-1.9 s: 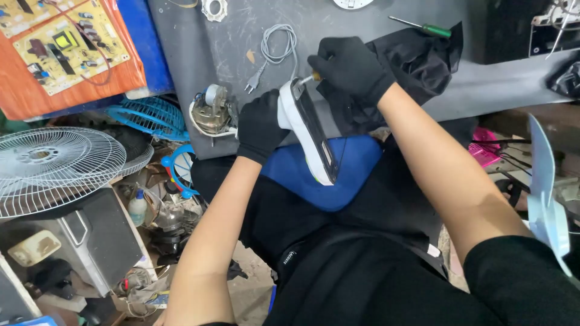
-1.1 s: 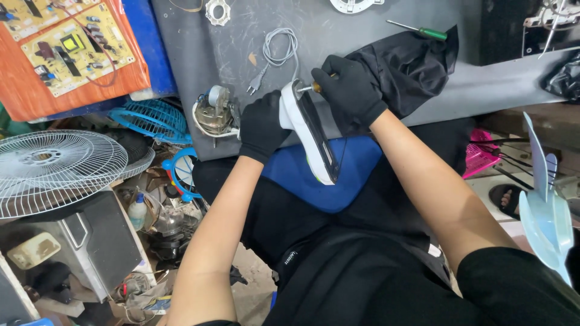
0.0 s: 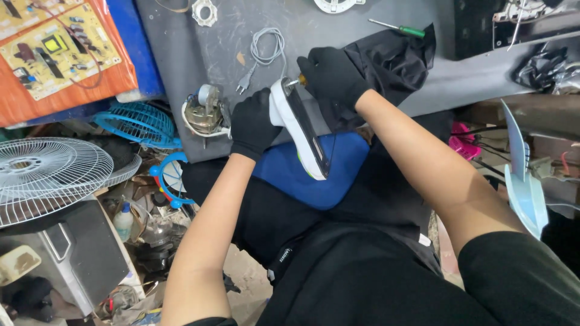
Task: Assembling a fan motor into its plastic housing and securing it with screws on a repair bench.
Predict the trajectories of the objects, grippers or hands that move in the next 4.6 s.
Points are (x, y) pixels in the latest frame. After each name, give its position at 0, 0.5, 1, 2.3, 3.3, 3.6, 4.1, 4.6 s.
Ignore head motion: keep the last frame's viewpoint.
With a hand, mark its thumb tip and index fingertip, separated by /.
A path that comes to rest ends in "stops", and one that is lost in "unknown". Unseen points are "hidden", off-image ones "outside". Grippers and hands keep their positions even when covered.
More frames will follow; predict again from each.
amber-handled screwdriver: (302, 80) (308, 79) (357, 60) (351, 61) stops
white fan base with green button: (298, 129) (299, 130) (289, 133) (273, 144) (266, 108) (260, 114) (271, 111) (274, 111)
metal fan motor: (205, 113) (205, 113) (205, 113) (165, 116) (193, 92) (181, 109) (201, 110) (201, 112)
left hand: (279, 111)/(269, 94) (277, 115)/(270, 96) (246, 134)/(222, 123) (122, 109)/(133, 107) (157, 96)/(156, 87) (158, 97)/(153, 93) (165, 121)/(182, 96) (172, 129)/(177, 104)
right hand: (300, 58)/(312, 75) (308, 80)/(307, 70) (355, 73)/(377, 50) (275, 147)/(271, 112) (270, 127)/(264, 82) (269, 129)/(266, 84) (275, 117)/(273, 80) outside

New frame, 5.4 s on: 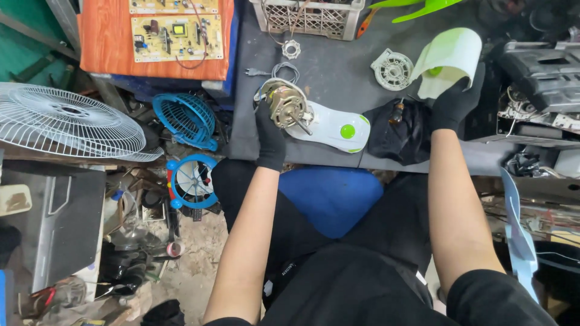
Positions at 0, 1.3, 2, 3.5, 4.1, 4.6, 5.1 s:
white fan base with green button: (333, 128) (333, 127) (327, 128) (334, 130) (342, 130) (348, 129) (357, 129)
metal fan motor: (285, 105) (282, 107) (284, 107) (287, 107) (286, 112) (287, 112) (301, 117)
white cylindrical motor housing: (449, 60) (368, 63) (268, 67) (263, 94) (263, 92) (270, 95) (286, 106)
round green cap: (434, 71) hidden (385, 100) stops
left hand: (264, 100)/(275, 93) (260, 102)/(271, 92) (259, 107)/(235, 94) (292, 116)/(258, 102) (279, 137)/(258, 106) (264, 96)/(250, 72) (301, 138)/(278, 80)
right hand: (469, 78)/(483, 64) (387, 85)/(381, 59) (289, 53)/(265, 39) (312, 96)/(292, 74) (282, 132)/(304, 86) (291, 137)/(314, 85) (300, 139)/(321, 95)

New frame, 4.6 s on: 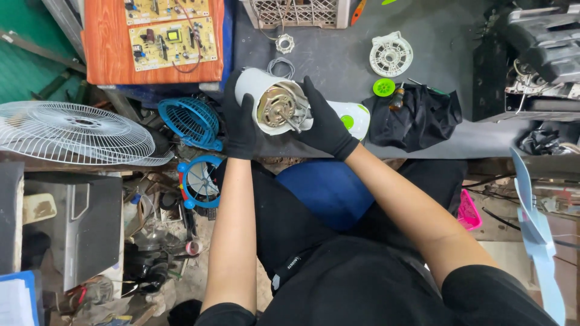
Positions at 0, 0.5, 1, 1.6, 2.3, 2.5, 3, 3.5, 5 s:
white fan base with green button: (339, 119) (347, 117) (356, 117) (347, 119) (344, 118) (327, 116) (346, 114) (343, 117) (348, 115)
metal fan motor: (276, 107) (289, 111) (296, 119) (295, 121) (295, 117) (296, 118) (296, 118) hidden hidden
white cylindrical motor housing: (257, 91) (272, 101) (293, 108) (289, 115) (289, 113) (289, 113) (287, 114) (283, 119) (277, 114)
round white slotted cover plate: (391, 55) (391, 55) (391, 55) (385, 55) (380, 82) (348, 117) (323, 124) (305, 124) (300, 116)
left hand: (251, 93)/(237, 71) (289, 132)/(262, 76) (317, 144)/(297, 87) (309, 138)/(293, 94) (314, 139)/(298, 88) (317, 142)/(299, 89) (318, 146)/(298, 89) (314, 148)/(299, 91) (313, 140)/(292, 84)
right hand: (283, 131)/(301, 77) (293, 133)/(309, 87) (299, 146)/(314, 87) (387, 64)/(408, 61) (392, 68)/(394, 58) (341, 94)/(348, 90) (330, 138)/(332, 110) (310, 136)/(318, 116) (279, 149)/(310, 86)

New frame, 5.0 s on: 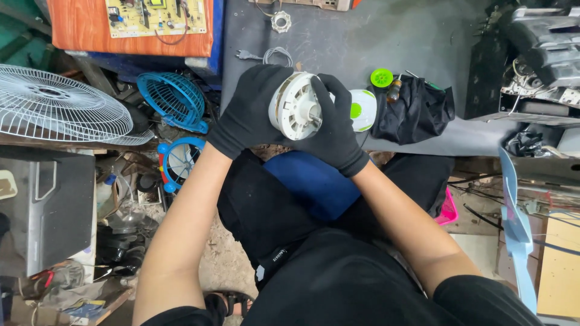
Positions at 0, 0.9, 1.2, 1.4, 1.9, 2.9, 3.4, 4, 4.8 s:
white fan base with green button: (352, 110) (344, 102) (345, 101) (346, 103) (352, 96) (349, 102) (342, 100) (349, 94) (344, 89)
white cylindrical motor housing: (275, 103) (272, 103) (273, 104) (276, 102) (275, 98) (273, 108) (269, 112) (269, 94) (267, 89)
round white slotted cover plate: (300, 107) (292, 111) (294, 113) (300, 115) (300, 113) (297, 115) (289, 116) (298, 97) (296, 88)
left hand: (312, 133)/(295, 71) (300, 129)/(294, 89) (302, 137)/(293, 89) (304, 137)/(294, 89) (307, 138)/(295, 88) (309, 136)/(289, 79) (302, 142)/(282, 80) (244, 86)/(258, 76) (250, 91)/(249, 61)
right hand: (275, 140)/(314, 75) (291, 130)/(304, 65) (299, 129)/(302, 78) (309, 91)/(295, 77) (305, 64)/(286, 77) (286, 148)/(291, 80) (281, 154)/(282, 80) (286, 140)/(295, 61) (277, 123)/(291, 51)

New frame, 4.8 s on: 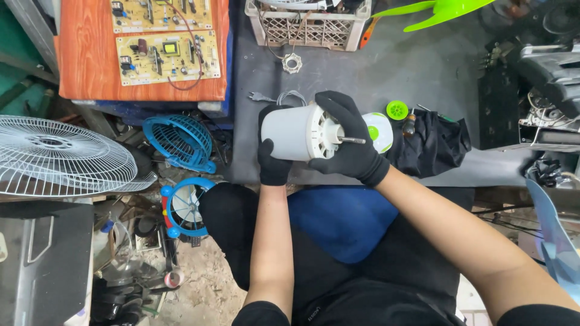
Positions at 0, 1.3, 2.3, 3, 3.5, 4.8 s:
white fan base with green button: (370, 131) (362, 135) (365, 139) (366, 137) (373, 142) (389, 146)
white cylindrical motor housing: (288, 133) (281, 142) (277, 138) (275, 132) (268, 137) (299, 155)
round white slotted cover plate: (325, 134) (318, 158) (313, 156) (308, 148) (313, 145) (323, 160)
left hand: (267, 134)/(264, 103) (274, 133)/(278, 111) (271, 127)/(278, 112) (277, 128)/(284, 117) (276, 127)/(284, 115) (325, 169)/(300, 127)
right hand: (307, 171)/(319, 97) (344, 125)/(331, 119) (338, 137)/(330, 122) (339, 145)/(342, 127) (330, 175)/(349, 111) (312, 191)/(319, 133)

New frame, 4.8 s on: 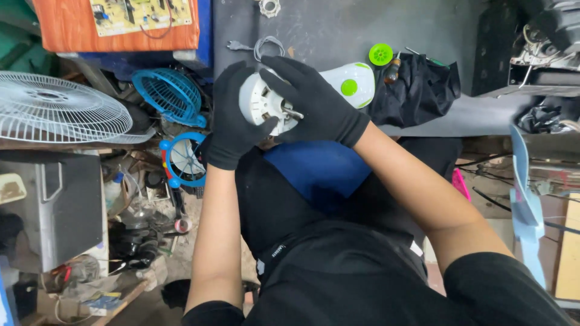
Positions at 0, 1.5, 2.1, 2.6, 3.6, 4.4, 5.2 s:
white fan base with green button: (339, 87) (338, 78) (337, 82) (338, 84) (339, 86) (338, 82) (337, 75)
white cylindrical motor housing: (247, 98) (253, 82) (253, 91) (253, 93) (251, 94) (253, 93) (251, 88)
round white slotted cover plate: (273, 103) (278, 88) (280, 96) (280, 98) (278, 101) (280, 103) (277, 99)
left hand: (277, 113)/(250, 70) (277, 96)/(255, 56) (279, 105)/(256, 62) (277, 106)/(258, 66) (279, 112)/(258, 67) (279, 121)/(259, 68) (280, 117)/(258, 66)
right hand: (266, 135)/(261, 73) (381, 82)/(396, 67) (385, 80)/(396, 67) (390, 79)/(396, 65) (385, 81)/(397, 66) (299, 103)/(300, 70) (295, 85)/(291, 65)

